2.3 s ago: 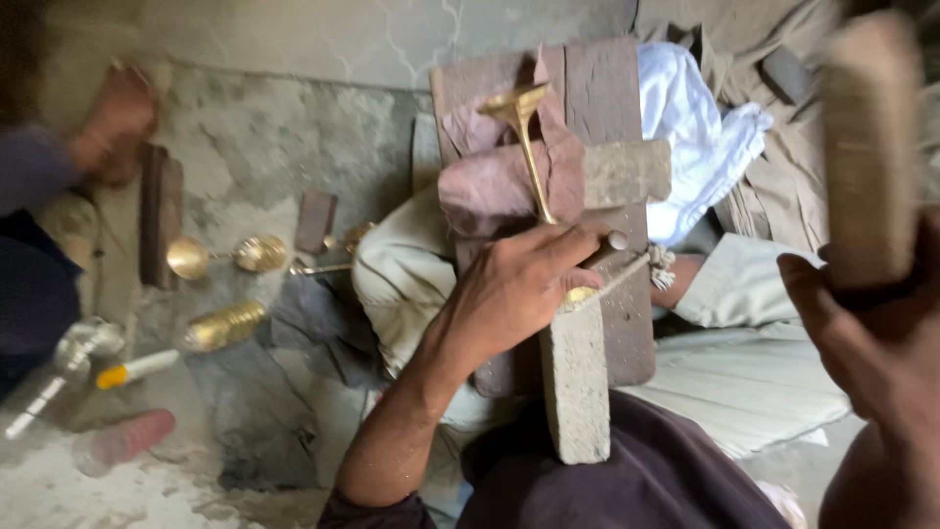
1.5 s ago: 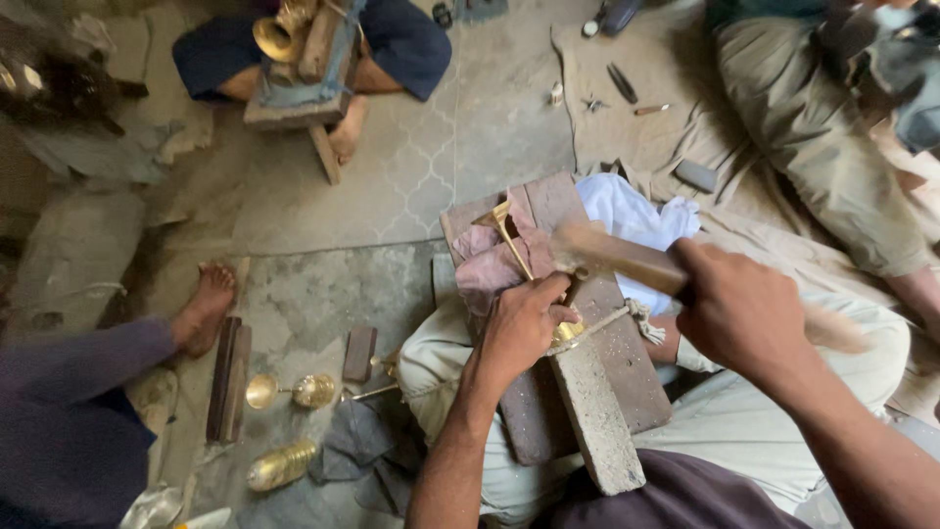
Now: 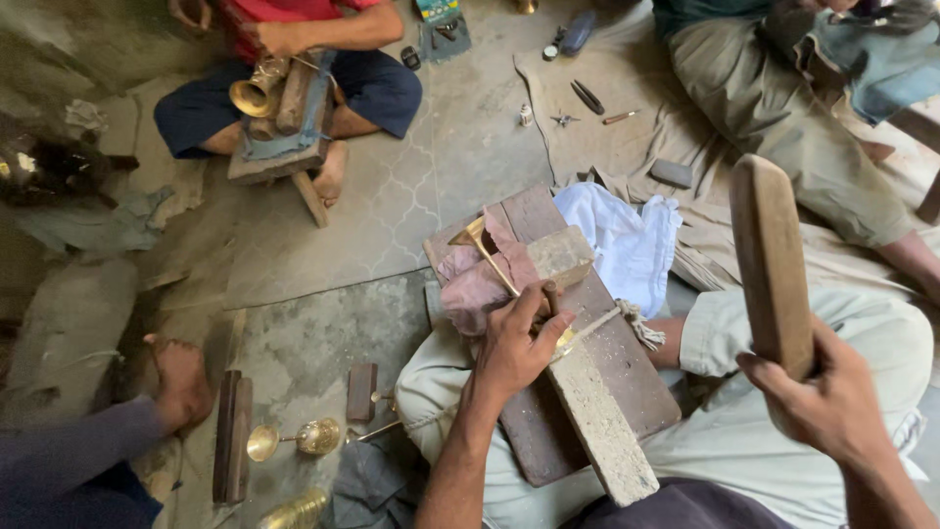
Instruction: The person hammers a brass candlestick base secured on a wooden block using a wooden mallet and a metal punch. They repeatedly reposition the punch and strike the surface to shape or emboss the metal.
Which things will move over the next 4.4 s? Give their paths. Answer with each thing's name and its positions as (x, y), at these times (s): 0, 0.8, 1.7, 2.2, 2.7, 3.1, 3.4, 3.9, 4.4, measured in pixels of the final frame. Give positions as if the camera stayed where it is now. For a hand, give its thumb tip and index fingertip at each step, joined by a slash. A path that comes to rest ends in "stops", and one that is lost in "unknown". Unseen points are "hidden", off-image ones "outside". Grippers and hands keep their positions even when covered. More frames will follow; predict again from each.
long wooden mallet: (775, 287) (622, 249) (630, 234) (627, 176) (636, 220) (624, 271) (618, 255) (627, 228) (616, 250)
metal punch: (552, 298) (550, 305) (548, 298) (549, 298) (552, 302) (550, 307) (549, 310) stops
left hand: (568, 313)/(554, 292) (568, 312)/(557, 294) (566, 311)/(554, 300) (567, 313)/(556, 298) (568, 319)/(553, 313) (568, 322)/(557, 301) (566, 323)/(554, 309) (569, 327)/(558, 314) (565, 328)/(557, 305)
right hand: (746, 364)/(761, 332) (660, 264)/(637, 222) (660, 274)/(666, 230) (632, 259)/(641, 223) (648, 264)/(647, 220) (656, 283)/(648, 245) (646, 270)/(633, 237) (652, 273)/(629, 237) (660, 273)/(637, 247)

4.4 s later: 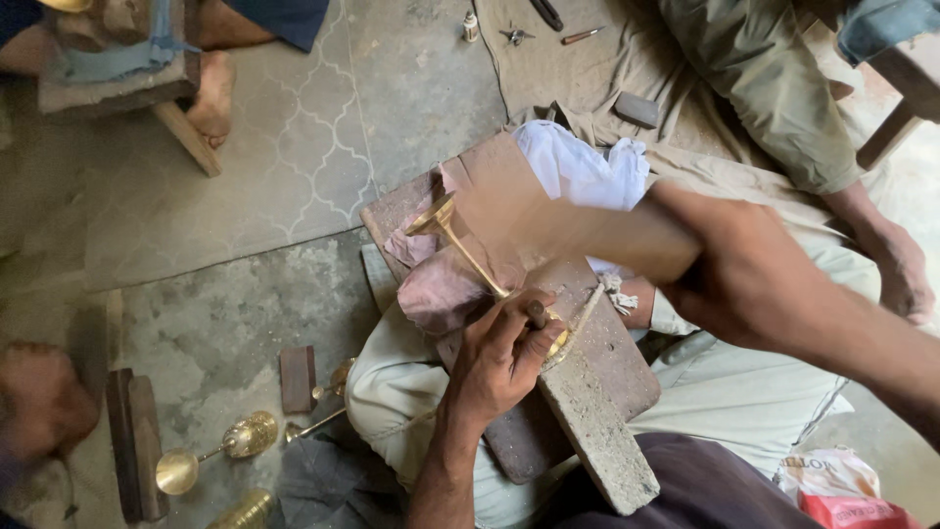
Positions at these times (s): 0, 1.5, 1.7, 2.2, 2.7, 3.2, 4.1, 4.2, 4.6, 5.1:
long wooden mallet: (617, 232) (612, 266) (614, 275) (661, 263) (757, 133) (617, 239) (616, 236) (620, 259) (610, 255) (628, 234)
metal punch: (539, 316) hidden hidden hidden (525, 302) (533, 299) (547, 295) hidden hidden hidden
left hand: (557, 328)/(546, 300) (550, 343)/(548, 310) (550, 344)/(554, 316) (544, 323)/(537, 317) (544, 307)/(528, 298) (559, 307)/(549, 302) (564, 307)/(549, 291) (568, 314)/(568, 286) (567, 312)/(558, 286) (565, 318)/(558, 297)
right hand: (669, 261)/(644, 230) (650, 269)/(618, 225) (642, 273)/(625, 231) (720, 274)/(691, 230) (702, 266)/(707, 164) (691, 225)/(634, 176) (665, 239)/(633, 195) (677, 240)/(638, 200) (686, 241)/(645, 203) (701, 250)/(686, 202)

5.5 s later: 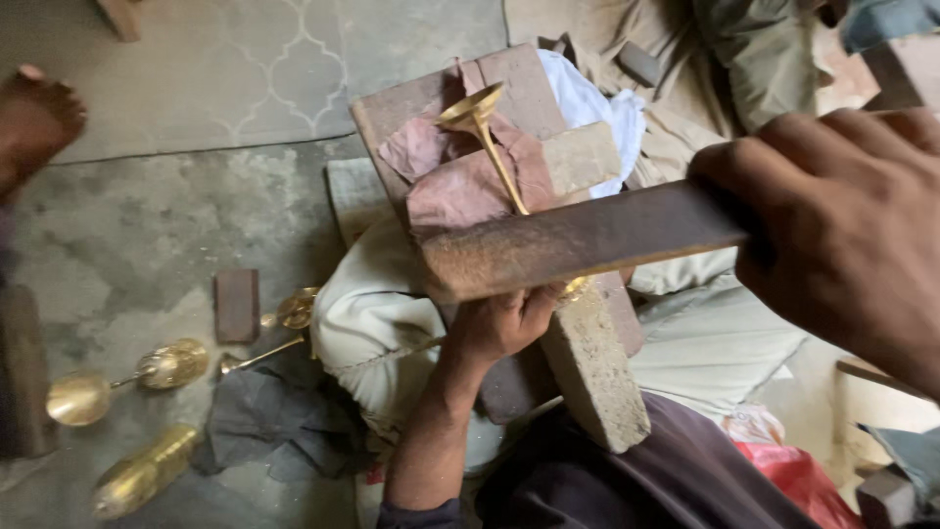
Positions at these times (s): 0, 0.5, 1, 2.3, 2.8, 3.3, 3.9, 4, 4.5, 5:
long wooden mallet: (668, 220) (642, 231) (609, 243) (597, 244) (594, 259) (574, 253) (608, 252) (599, 236) (643, 253) (734, 263)
left hand: (564, 273)/(555, 247) (553, 278)/(547, 262) (546, 290)/(536, 270) (550, 302)/(548, 274) (547, 312)/(546, 281) (551, 314)/(547, 278) (540, 319)/(539, 283) (542, 319)/(543, 283) (507, 319)/(489, 277) (452, 356)/(421, 344)
right hand: (731, 214)/(703, 151) (713, 204)/(705, 165) (687, 237)/(682, 193) (689, 236)/(651, 191) (693, 255)/(643, 201) (676, 242)/(651, 188) (675, 236)/(649, 187) (671, 228)/(658, 174) (722, 254)/(704, 214) (702, 304)/(713, 304)

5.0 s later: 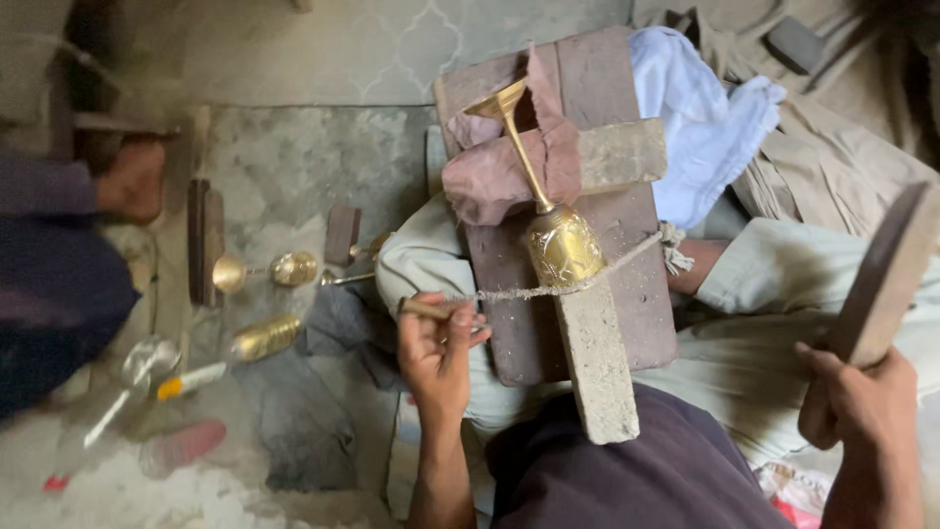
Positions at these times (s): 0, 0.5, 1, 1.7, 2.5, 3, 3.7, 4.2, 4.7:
long wooden mallet: (874, 301) (802, 222) (816, 226) (731, 254) (738, 247) (735, 231) (787, 183) hidden hidden
metal punch: (438, 312) (570, 243) (616, 246) (616, 251) (615, 255) (610, 248) (601, 249) (597, 250) (589, 252)
left hand: (461, 308)/(443, 292) (589, 272)/(571, 225) (588, 278)/(614, 233) (598, 276)/(615, 235) (597, 274)/(614, 237) (583, 273)/(599, 245) (587, 277)/(593, 242) (584, 276)/(593, 239) (579, 281)/(582, 246)
right hand: (808, 340)/(827, 343) (761, 302)/(799, 275) (779, 270)/(797, 244) (774, 271)/(773, 237) (782, 252)/(767, 203) (766, 246)/(763, 195) (768, 252)/(755, 197) stops

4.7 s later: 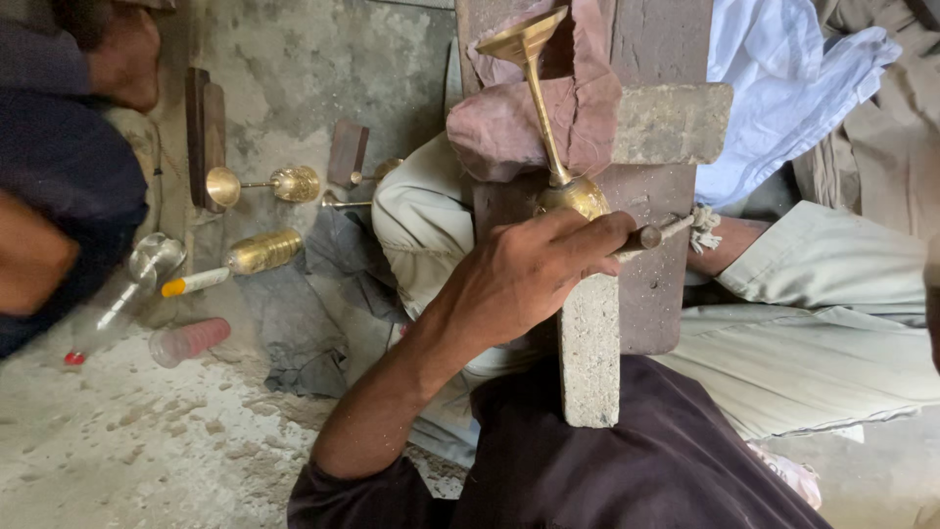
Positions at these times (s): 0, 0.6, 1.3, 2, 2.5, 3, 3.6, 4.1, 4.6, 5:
long wooden mallet: hidden hidden (902, 180) (860, 153) (783, 230) (753, 185) (798, 151) (698, 248) (715, 145) (647, 202)
metal punch: (633, 241) (624, 237) (604, 245) (602, 237) (624, 239) (608, 248) (592, 241) (583, 241) (575, 241) (569, 244)
left hand: (612, 271)/(626, 233) (601, 272)/(614, 224) (579, 279)/(597, 232) (604, 265)/(604, 218) (603, 269)/(629, 229) (594, 270)/(605, 239) (601, 269)/(598, 227) (597, 278)/(599, 247) (591, 270)/(581, 233) (591, 266)/(579, 242)
right hand: (854, 285)/(877, 216) (845, 283)/(870, 212) (805, 277)/(841, 205) (784, 274)/(879, 234) (778, 303)/(843, 256) (792, 291)/(858, 235) (770, 274)/(839, 229) (772, 282)/(800, 202) (759, 270)/(840, 182) (726, 273)/(759, 195)

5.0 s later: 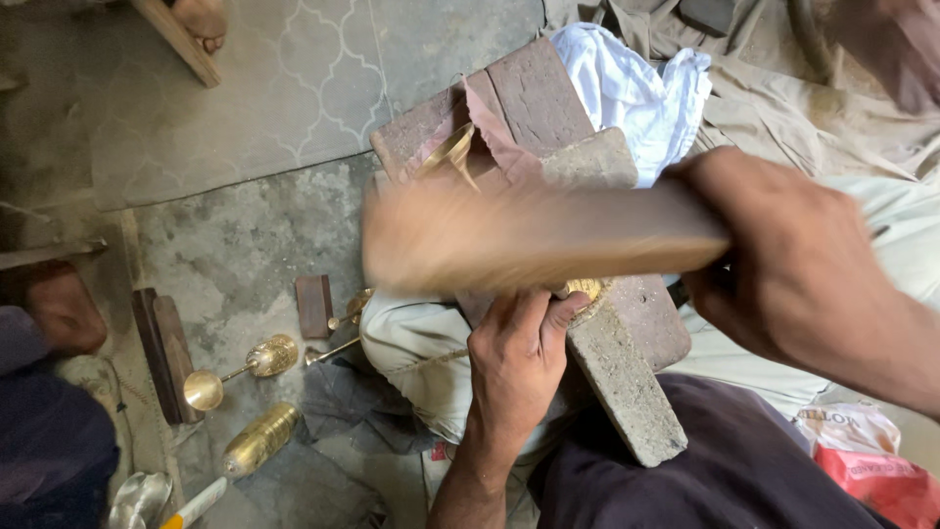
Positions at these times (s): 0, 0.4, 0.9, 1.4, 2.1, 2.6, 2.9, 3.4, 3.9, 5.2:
long wooden mallet: (602, 232) (601, 235) (645, 240) (538, 205) (656, 240) (562, 218) (570, 234) (552, 231) (590, 267) (580, 331)
left hand: (583, 301)/(562, 287) (581, 304)/(558, 286) (578, 302)/(557, 286) (580, 299)/(557, 291) (578, 307)/(558, 284) (582, 300)/(562, 276) (586, 301)/(567, 286) (581, 308)/(563, 285) (578, 312)/(559, 299) (590, 302)/(578, 310)
right hand: (687, 256)/(678, 193) (703, 248)/(678, 167) (668, 226)/(653, 189) (683, 242)/(679, 164) (722, 228)/(693, 188) (701, 251)/(695, 179) (698, 236)/(674, 195) (728, 245)/(675, 191) (699, 248)/(655, 190) (690, 320)/(608, 254)

